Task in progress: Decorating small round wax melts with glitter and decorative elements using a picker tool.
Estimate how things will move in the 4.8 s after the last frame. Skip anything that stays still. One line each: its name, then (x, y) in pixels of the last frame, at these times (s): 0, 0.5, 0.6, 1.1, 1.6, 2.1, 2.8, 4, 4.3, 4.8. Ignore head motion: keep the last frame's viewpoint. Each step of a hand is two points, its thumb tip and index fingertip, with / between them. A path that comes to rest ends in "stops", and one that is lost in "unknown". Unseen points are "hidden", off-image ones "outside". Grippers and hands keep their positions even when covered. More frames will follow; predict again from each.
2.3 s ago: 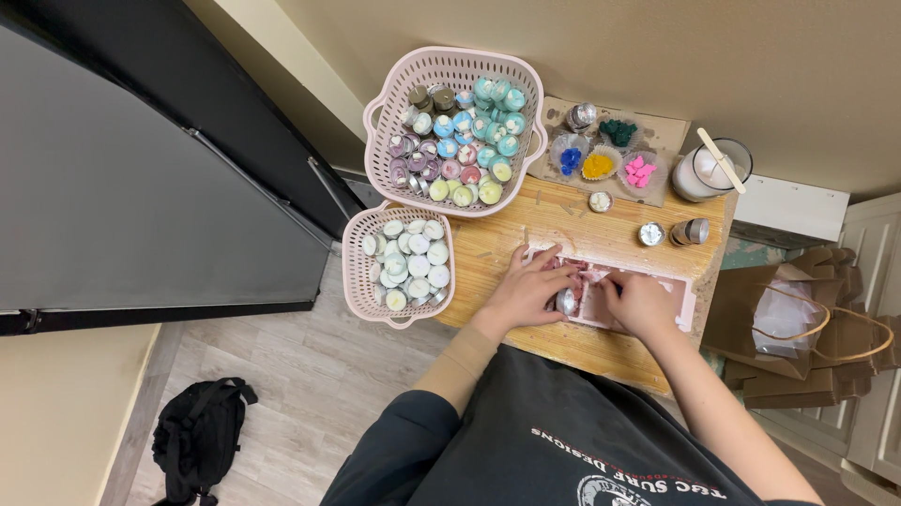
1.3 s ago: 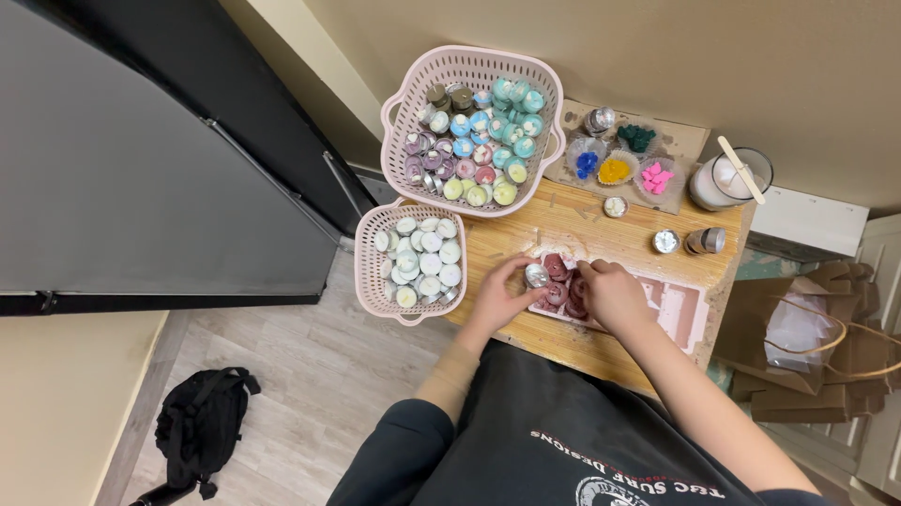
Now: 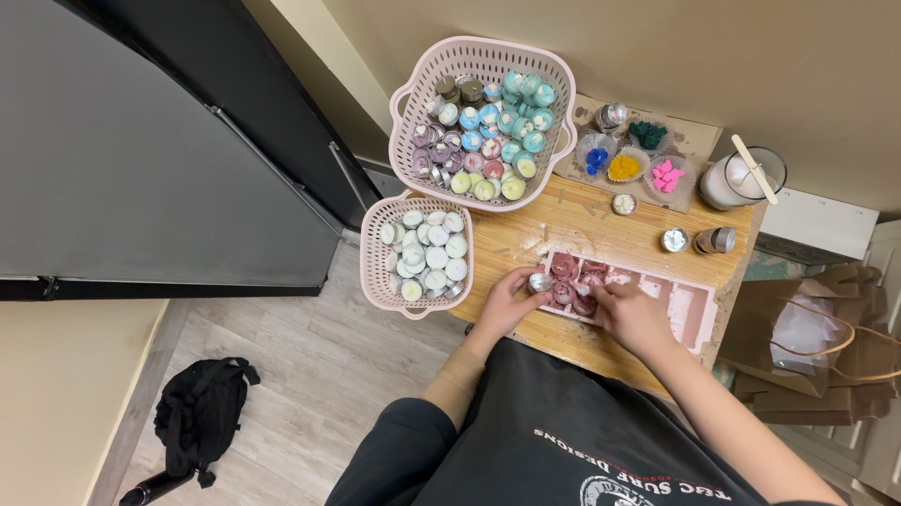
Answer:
small silver tin: (539, 282) (536, 282) (536, 282) (534, 281) (536, 282) (573, 270) (667, 247) (708, 237) stops
blue-handled picker tool: (591, 292) (581, 296) (582, 297) (602, 298) (604, 295) (633, 307) (641, 342) (630, 288) (617, 286) (625, 293)
left hand: (548, 298)/(543, 272) (544, 296)/(541, 272) (544, 295)/(542, 272) (543, 295)/(540, 271) (543, 296)/(540, 271) (574, 290)/(574, 257) (663, 273)/(669, 239) (535, 183)/(536, 163) (514, 160)/(517, 149) (514, 160)/(522, 139)
right hand: (600, 311)/(594, 286) (593, 313)/(584, 291) (592, 312)/(586, 296) (604, 314)/(600, 301) (611, 307)/(609, 296) (631, 312)/(628, 299) (645, 349)/(636, 338) (632, 296)/(626, 292) (618, 296)/(618, 290) (624, 302)/(625, 296)

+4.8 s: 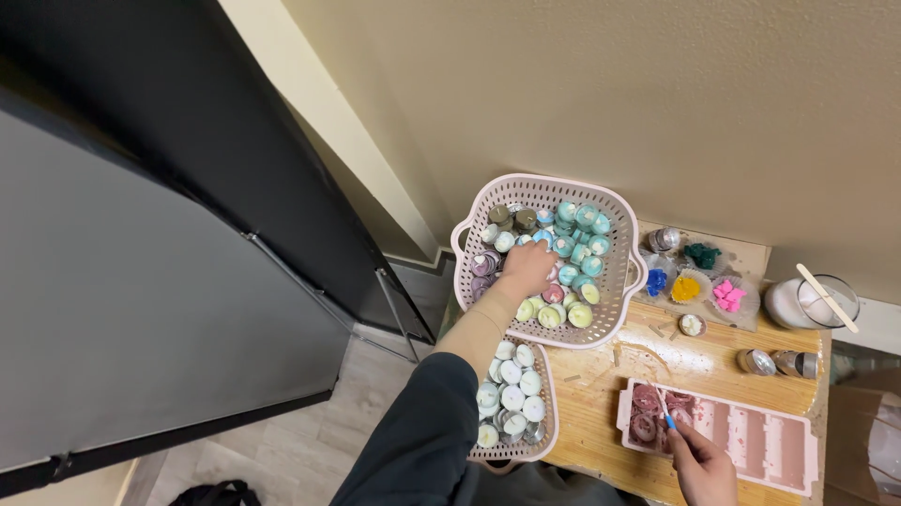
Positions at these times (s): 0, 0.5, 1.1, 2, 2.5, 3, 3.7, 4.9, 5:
blue-handled picker tool: (670, 420) (692, 422) (697, 438) (772, 471) (799, 498) (795, 495) (772, 460) (794, 489) (794, 491)
round pink wax melt: (555, 295) (567, 287) (704, 426) (790, 453) (819, 475) (813, 471) (817, 454) (810, 468) (810, 469)
left hand: (544, 282)/(551, 262) (563, 297)/(568, 273) (688, 440)/(695, 399) (705, 382)/(697, 372) (679, 343)/(678, 338) (676, 354)/(676, 352) (789, 450)/(799, 430) (665, 345)/(664, 337) (655, 335)/(655, 325)
right hand: (672, 433)/(670, 422) (671, 418)/(662, 419) (717, 414)/(675, 382) (801, 441)/(751, 417) (831, 469)/(777, 447) (823, 463)/(767, 443) (800, 429)/(756, 431) (824, 463)/(767, 443) (825, 462)/(769, 443)

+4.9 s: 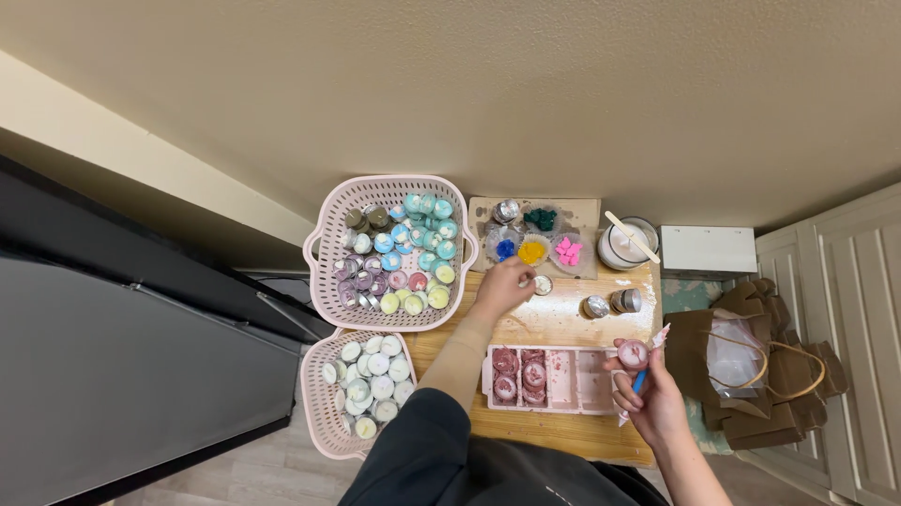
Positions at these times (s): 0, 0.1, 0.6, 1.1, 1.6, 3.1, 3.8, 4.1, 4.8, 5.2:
blue-handled picker tool: (641, 378) (640, 380) (640, 382) (642, 384) (638, 381) (566, 352) (520, 360) (536, 374) (514, 391) (510, 387)
round pink wax melt: (632, 354) (632, 355) (632, 355) (634, 358) (630, 355) (501, 341) (512, 341) (495, 340) (491, 367) (491, 365)
left hand: (533, 282)/(533, 276) (523, 276)/(524, 267) (526, 294)/(519, 283) (533, 285)/(530, 273) (538, 288)/(538, 280) (511, 365)/(507, 323) (509, 366)/(525, 328) (503, 359)/(510, 329) (503, 390)/(504, 368) (504, 388)/(501, 366)
right hand: (659, 349)/(617, 345) (660, 348)/(619, 344) (660, 350)/(618, 347) (661, 352)/(619, 348) (655, 350)/(615, 347) (576, 337)/(544, 346) (521, 374)/(521, 359) (544, 389)/(541, 366) (534, 419)/(526, 381) (536, 424)/(519, 376)

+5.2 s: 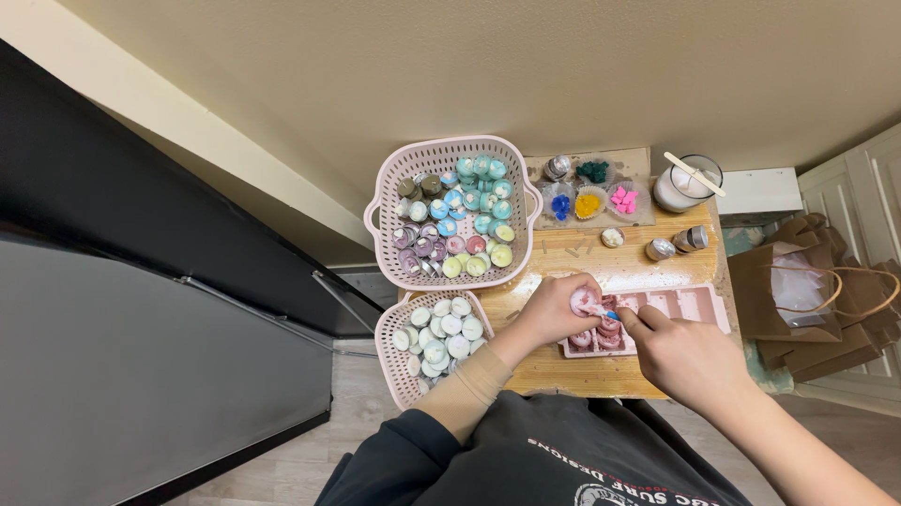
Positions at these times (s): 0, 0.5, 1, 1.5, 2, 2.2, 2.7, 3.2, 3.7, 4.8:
blue-handled picker tool: (614, 316) (627, 313) (622, 313) (616, 315) (617, 320) (643, 314) (640, 310) (644, 308) (637, 321) (627, 325)
right hand: (649, 346)/(622, 304) (652, 334)/(632, 302) (657, 345)/(633, 305) (640, 343)/(621, 309) (622, 327)/(621, 322) (627, 321)/(650, 324) (663, 326)/(648, 301) (677, 329)/(664, 299) (674, 348)/(658, 314) (653, 347)/(644, 325)

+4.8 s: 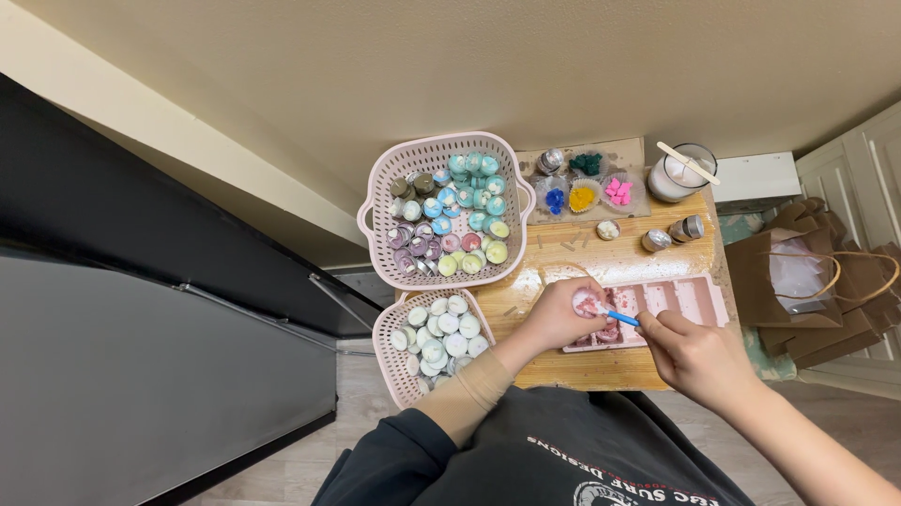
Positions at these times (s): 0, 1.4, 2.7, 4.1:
blue-handled picker tool: (625, 319) (642, 306) (628, 326) (624, 315)
round pink wax melt: (586, 302) (592, 300) (596, 320) (593, 313)
right hand: (652, 340)/(642, 319) (684, 331)/(666, 301) (641, 332)/(637, 335) (639, 318)/(644, 329)

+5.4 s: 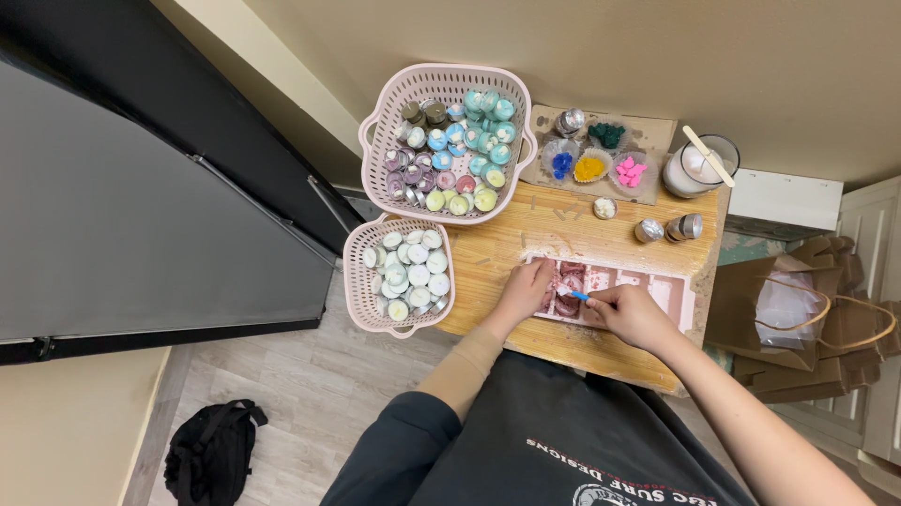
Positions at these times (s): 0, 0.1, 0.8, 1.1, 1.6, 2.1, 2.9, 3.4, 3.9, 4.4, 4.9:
left hand: (552, 263)/(555, 278) (553, 261)/(554, 282) (551, 261)/(556, 279) (552, 262)/(554, 279) (563, 274)/(558, 291) (568, 281)/(561, 289) (557, 266)/(557, 281) (563, 267)/(570, 284) (552, 267)/(562, 278) (547, 268)/(560, 278) (542, 267)/(555, 276)
right hand: (590, 304)/(592, 311) (591, 304)/(590, 308) (598, 309)/(597, 308) (599, 306)/(598, 305) (603, 308)/(603, 310) (603, 308)/(598, 303) (604, 304)/(596, 285) (588, 309)/(577, 293) (568, 306)/(565, 301) (562, 301)/(559, 299) (564, 299)/(557, 309)

